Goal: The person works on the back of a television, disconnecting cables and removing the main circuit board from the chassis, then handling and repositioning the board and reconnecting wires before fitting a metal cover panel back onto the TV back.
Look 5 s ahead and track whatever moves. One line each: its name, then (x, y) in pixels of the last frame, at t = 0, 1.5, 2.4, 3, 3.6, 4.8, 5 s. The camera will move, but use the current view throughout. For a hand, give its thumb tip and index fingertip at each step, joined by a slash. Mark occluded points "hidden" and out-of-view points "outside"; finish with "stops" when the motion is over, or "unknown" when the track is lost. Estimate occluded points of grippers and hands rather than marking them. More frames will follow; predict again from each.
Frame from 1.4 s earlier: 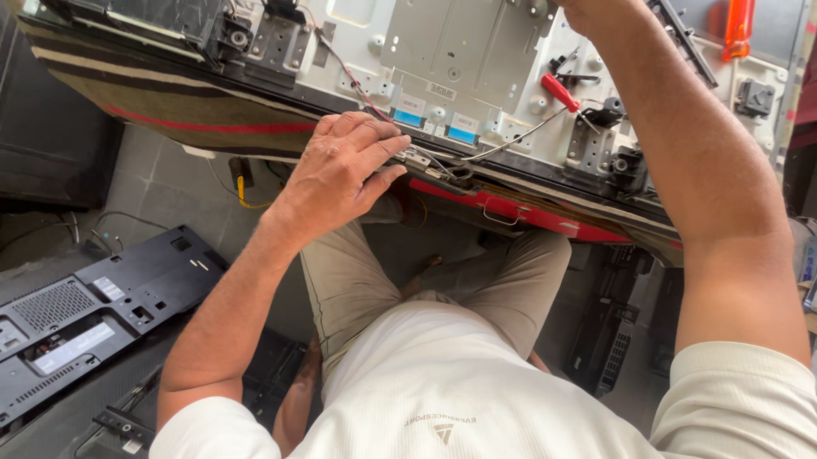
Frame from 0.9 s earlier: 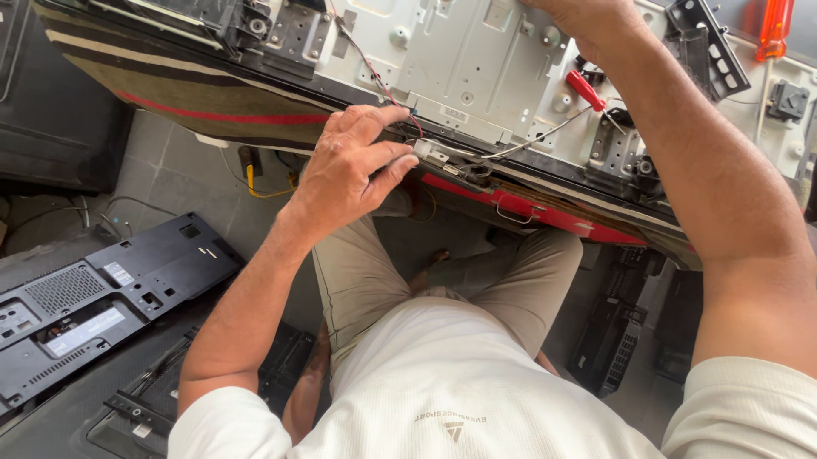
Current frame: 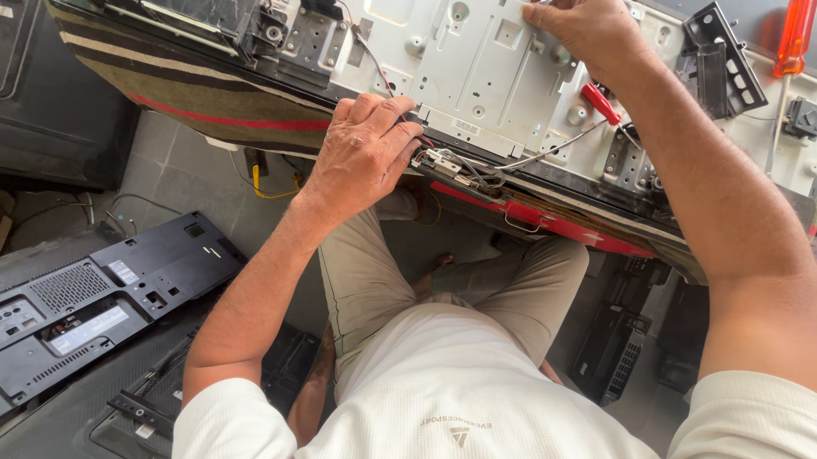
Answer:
silver metal cover plate: (485, 73) (484, 81) stops
left hand: (416, 146)/(416, 129) (422, 91)/(425, 39) (417, 120)/(426, 65) stops
right hand: (527, 14)/(535, 15) (570, 83)/(584, 48) (554, 99)/(567, 39) stops

